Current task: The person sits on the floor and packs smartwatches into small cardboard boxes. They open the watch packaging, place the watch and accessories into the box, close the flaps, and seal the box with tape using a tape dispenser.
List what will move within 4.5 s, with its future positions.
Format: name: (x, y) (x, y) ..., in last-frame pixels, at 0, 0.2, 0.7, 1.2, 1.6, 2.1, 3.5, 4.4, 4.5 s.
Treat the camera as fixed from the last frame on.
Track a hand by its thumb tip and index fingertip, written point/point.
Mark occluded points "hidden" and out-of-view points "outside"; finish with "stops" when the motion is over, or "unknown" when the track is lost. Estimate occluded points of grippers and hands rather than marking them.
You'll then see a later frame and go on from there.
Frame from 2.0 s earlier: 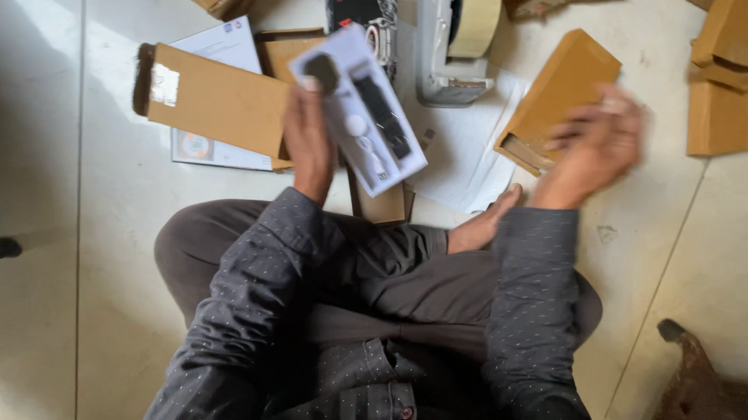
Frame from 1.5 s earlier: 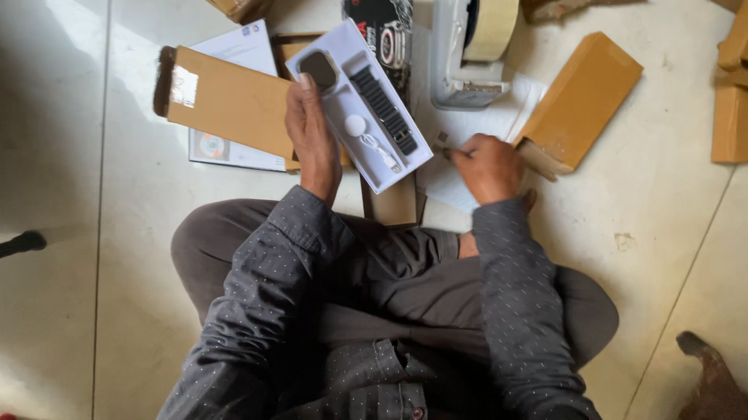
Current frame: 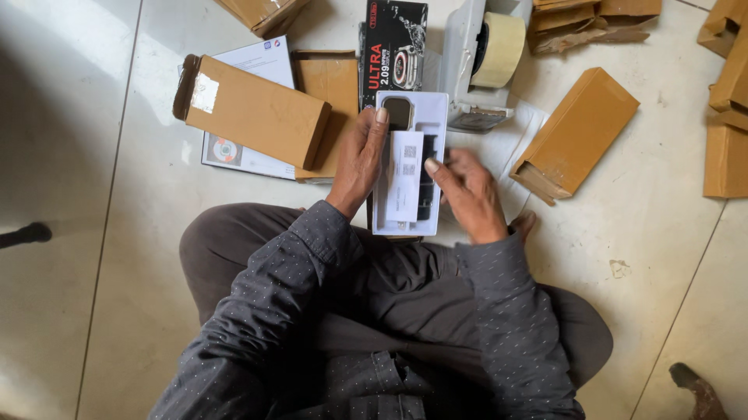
white tray with smartwatch and accessories: (409, 163) (423, 166) (543, 166) (508, 171) (524, 171) hidden hidden hidden hidden
small white instruction leaflet: (404, 175) (404, 186) (528, 172) (496, 184) hidden hidden hidden hidden hidden
black ULTRA smartwatch box: hidden hidden (396, 175) (501, 153) (577, 186) (569, 181) (721, 217) outside outside
small brown cardboard box: (575, 133) (575, 133) (575, 133) (575, 133) (575, 133) (575, 133) (575, 133) (533, 202) (510, 214)
left hand: (382, 113)/(391, 128) (370, 107)/(405, 123) (385, 188)/(366, 190) (449, 135)/(438, 120) (531, 215)/(522, 156) (486, 206)/(551, 147) (532, 164)/(538, 150) (541, 234)/(550, 149) (531, 235)/(537, 156)
right hand: (431, 168)/(435, 173) (442, 167)/(438, 173) (560, 192)/(549, 192) (524, 185)/(510, 183) (531, 176)/(509, 172) (534, 171)/(508, 142) (718, 233)/(681, 210) (730, 248)/(744, 223) (700, 238)/(728, 216)

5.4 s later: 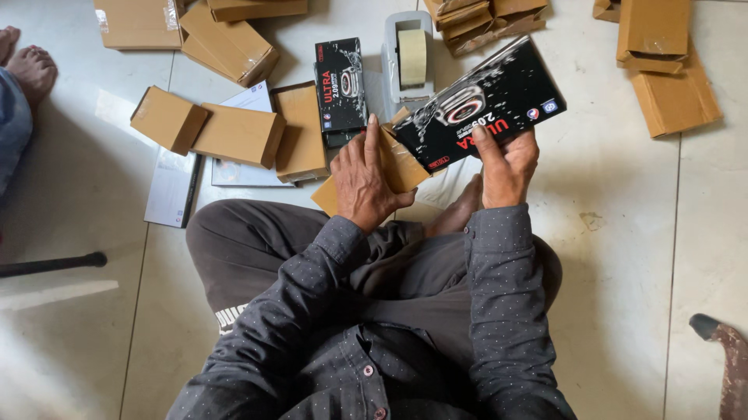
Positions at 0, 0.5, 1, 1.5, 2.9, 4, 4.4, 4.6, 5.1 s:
black ULTRA smartwatch box: (480, 105) (476, 111) (465, 119) (473, 121) (402, 156) hidden hidden hidden hidden
small brown cardboard box: (374, 175) (379, 186) (392, 212) (400, 219) (396, 203) (393, 207) (399, 225) (400, 217) (403, 207)
left hand: (409, 197)/(367, 118) (416, 193)/(357, 122) (364, 145)/(373, 153) (376, 143)/(382, 164) (375, 135)/(377, 144) (395, 163)/(389, 147) (395, 172)/(388, 165) (397, 170)/(390, 155) (409, 168)/(404, 156)
right hand: (478, 130)/(493, 109) (486, 132)/(493, 113) (476, 136)/(476, 121) (474, 144)/(563, 92) (429, 149)/(435, 153) (407, 159)/(407, 154) (412, 156)/(413, 162) (419, 152)/(418, 162) (439, 108)/(449, 112)

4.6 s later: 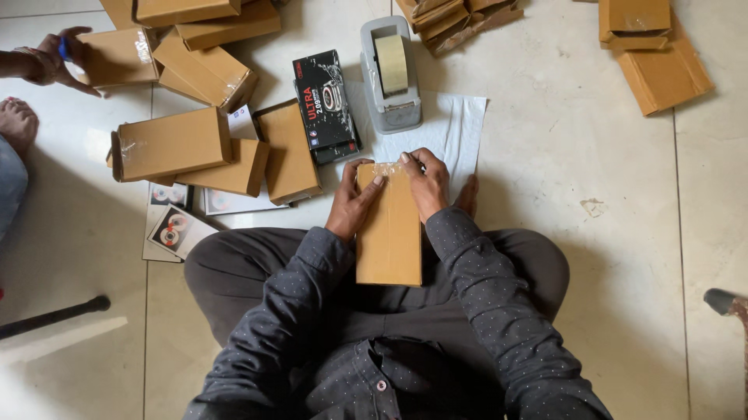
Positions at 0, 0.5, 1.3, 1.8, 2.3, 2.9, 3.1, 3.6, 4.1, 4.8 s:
small brown cardboard box: (389, 223) (394, 212) (396, 205) (402, 218) (381, 235) (352, 266) (351, 263) (353, 213) (382, 176) (372, 187)
strip of clear tape: hidden hidden hidden (399, 139) (404, 129) (413, 132) (410, 133) (420, 142) (397, 181) hidden
left hand: (381, 176)/(373, 160) (393, 171)/(387, 159) (396, 168)/(386, 141) (397, 174)/(388, 150) (372, 194)/(359, 182) (328, 245)/(312, 222) (327, 240)/(312, 216) (340, 199)/(320, 180) (375, 188)/(363, 166) (351, 235)/(351, 177)
right hand: (401, 155)/(402, 164) (417, 108)/(428, 110) (398, 141)/(401, 154) (398, 146)/(401, 155) (400, 135)/(404, 146) (409, 138)/(412, 148) (406, 135)/(408, 145) (422, 145)/(423, 155) (399, 182)/(406, 195) (380, 193)/(385, 202)

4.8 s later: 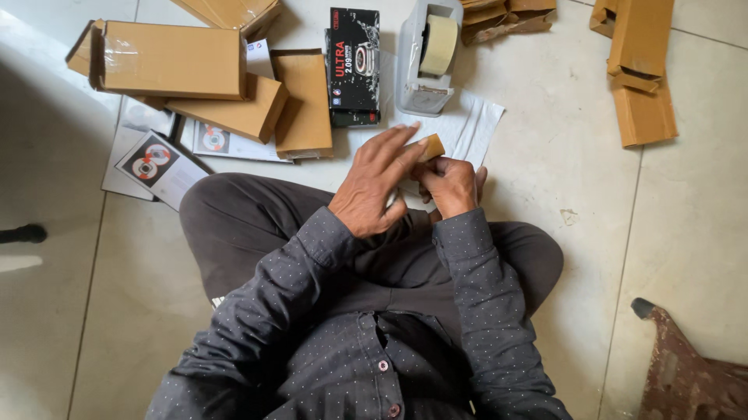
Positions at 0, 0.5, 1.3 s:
small brown cardboard box: (418, 157) (422, 159) (400, 176)
left hand: (392, 200)/(418, 142) (428, 180)/(411, 137) (364, 171)/(340, 142)
right hand: (415, 165)/(415, 175) (413, 178)/(409, 176) (440, 156)/(449, 156)

